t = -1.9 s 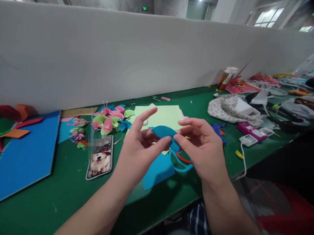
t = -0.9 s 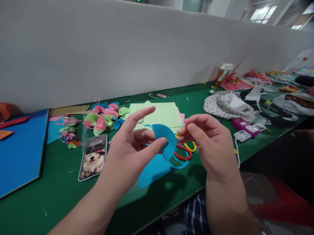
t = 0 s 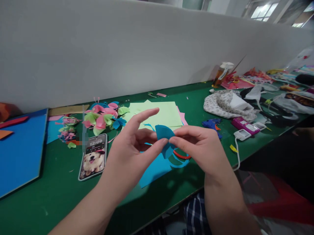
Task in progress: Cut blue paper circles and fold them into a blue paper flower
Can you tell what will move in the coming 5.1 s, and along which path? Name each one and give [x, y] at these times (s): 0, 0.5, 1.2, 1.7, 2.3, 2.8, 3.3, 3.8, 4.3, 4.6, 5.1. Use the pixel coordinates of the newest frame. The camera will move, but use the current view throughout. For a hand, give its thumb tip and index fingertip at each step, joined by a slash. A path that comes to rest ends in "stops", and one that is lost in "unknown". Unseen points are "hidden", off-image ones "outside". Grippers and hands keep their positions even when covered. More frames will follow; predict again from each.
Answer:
small blue paper circle: [167, 138] [166, 138] [168, 133] [166, 134] [167, 131] [166, 132] [165, 132] [161, 129] [172, 133] [169, 130] [167, 132]
left hand: [166, 140]/[158, 111] [165, 139]/[159, 113] [165, 134]/[166, 131] [166, 136]/[162, 139] [165, 132]/[161, 132] [164, 134]/[161, 133] [166, 134]/[163, 135] [163, 130]/[160, 133] [167, 137]/[167, 138] [164, 133]/[163, 137] [164, 133]/[160, 137]
right hand: [169, 139]/[169, 139] [172, 135]/[170, 138] [172, 132]/[173, 133] [170, 132]/[171, 133] [171, 130]/[171, 131] [170, 131]/[169, 132] [170, 133]/[168, 132] [165, 132]/[167, 135] [171, 132]/[173, 134] [168, 134]/[172, 125] [170, 135]/[175, 117]

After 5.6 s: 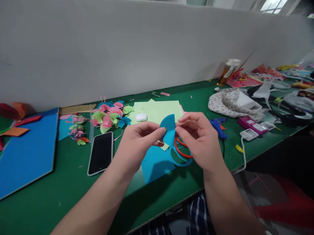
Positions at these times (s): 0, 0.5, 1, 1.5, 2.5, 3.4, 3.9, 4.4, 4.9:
small blue paper circle: [168, 129] [170, 127] [169, 130] [171, 132] [172, 133] [172, 129] [174, 137] [174, 138] [173, 135]
left hand: [167, 129]/[164, 132] [171, 132]/[167, 141] [170, 133]/[167, 135] [168, 130]/[170, 133] [172, 137]/[171, 132] [168, 133]/[167, 129] [171, 141]/[176, 136] [172, 140]/[176, 138] [170, 136]/[169, 134]
right hand: [178, 130]/[178, 123] [174, 134]/[172, 135] [170, 136]/[174, 132] [171, 137]/[179, 123] [173, 135]/[176, 131] [183, 132]/[185, 128] [183, 136]/[183, 141] [183, 137]/[183, 142] [178, 139]/[180, 128]

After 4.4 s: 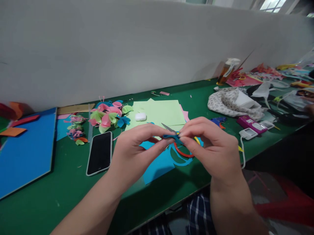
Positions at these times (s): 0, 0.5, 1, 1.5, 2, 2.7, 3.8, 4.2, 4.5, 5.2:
left hand: [171, 140]/[175, 137] [170, 136]/[168, 134] [171, 138]/[171, 137] [166, 138]/[170, 135] [166, 138]/[171, 136] [167, 140]/[174, 138] [171, 142]/[178, 142] [168, 135]/[169, 138] [167, 135]/[168, 138] [168, 138]/[168, 141]
right hand: [182, 137]/[182, 141] [178, 138]/[179, 127] [177, 137]/[176, 137] [181, 137]/[182, 140] [181, 138]/[182, 140] [180, 139]/[181, 140] [180, 139]/[180, 139] [178, 131]/[178, 132] [176, 131]/[176, 133] [175, 129]/[175, 131]

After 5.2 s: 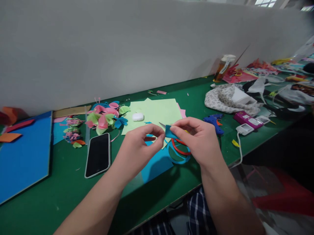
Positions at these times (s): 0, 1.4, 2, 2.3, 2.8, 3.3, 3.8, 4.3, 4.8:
small blue paper circle: [170, 132] [165, 134] [168, 131] [168, 132] [163, 145] [164, 134] stops
left hand: [164, 137]/[164, 140] [164, 132]/[163, 135] [165, 131]/[164, 134] [164, 127]/[162, 134] [170, 138]/[165, 148] [152, 123]/[156, 124] [157, 139]/[158, 138] stops
right hand: [171, 128]/[171, 130] [167, 131]/[168, 131] [168, 129]/[170, 129] [177, 120]/[174, 125] [172, 137]/[167, 133] [176, 135]/[176, 139] [176, 135]/[173, 137] [168, 138]/[168, 137] [170, 136]/[169, 137]

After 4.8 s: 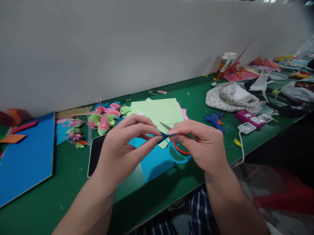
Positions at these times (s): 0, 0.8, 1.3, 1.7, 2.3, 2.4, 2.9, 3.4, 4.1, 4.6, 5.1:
small blue paper circle: [165, 136] [166, 126] [167, 124] [167, 126] [167, 128] [167, 127] [165, 128] [163, 128] [162, 128] [162, 129] [163, 135]
left hand: [158, 138]/[160, 138] [148, 122]/[148, 107] [159, 127]/[155, 113] [159, 126]/[158, 114] [155, 125]/[159, 115] [154, 125]/[158, 115] [150, 121]/[157, 115] [161, 128]/[155, 112] [165, 133]/[158, 114] [157, 131]/[157, 127] [160, 135]/[157, 135]
right hand: [171, 136]/[169, 137] [177, 129]/[174, 130] [180, 125]/[177, 128] [180, 127]/[175, 129] [180, 127]/[173, 131] [180, 127]/[173, 130] [177, 129]/[171, 132] [174, 130]/[169, 132] [171, 131]/[166, 135] [171, 130]/[169, 131] [169, 133]/[167, 135]

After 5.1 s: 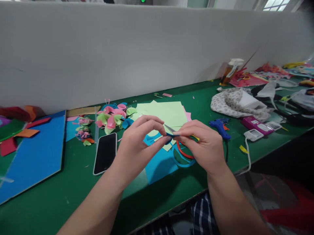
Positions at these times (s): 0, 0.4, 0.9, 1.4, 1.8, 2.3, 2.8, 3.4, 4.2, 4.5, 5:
small blue paper circle: [170, 137] [172, 136] [171, 136] [172, 133] [174, 129] [170, 133] [170, 135] [174, 132] [180, 127] [177, 127] [176, 127]
left hand: [167, 136]/[164, 136] [166, 137]/[168, 137] [167, 136]/[167, 137] [166, 133]/[168, 131] [171, 138]/[176, 134] [165, 136]/[171, 140] [166, 137]/[169, 140] [170, 140]/[174, 120] [164, 129]/[163, 111] [170, 141]/[165, 111] [155, 128]/[156, 106]
right hand: [176, 135]/[174, 137] [176, 135]/[174, 136] [177, 135]/[174, 137] [180, 132]/[178, 135] [183, 130]/[181, 132] [178, 132]/[178, 136] [177, 132]/[177, 136] [180, 127]/[182, 130] [193, 130]/[189, 129] [188, 132]/[181, 130] [189, 130]/[185, 131]

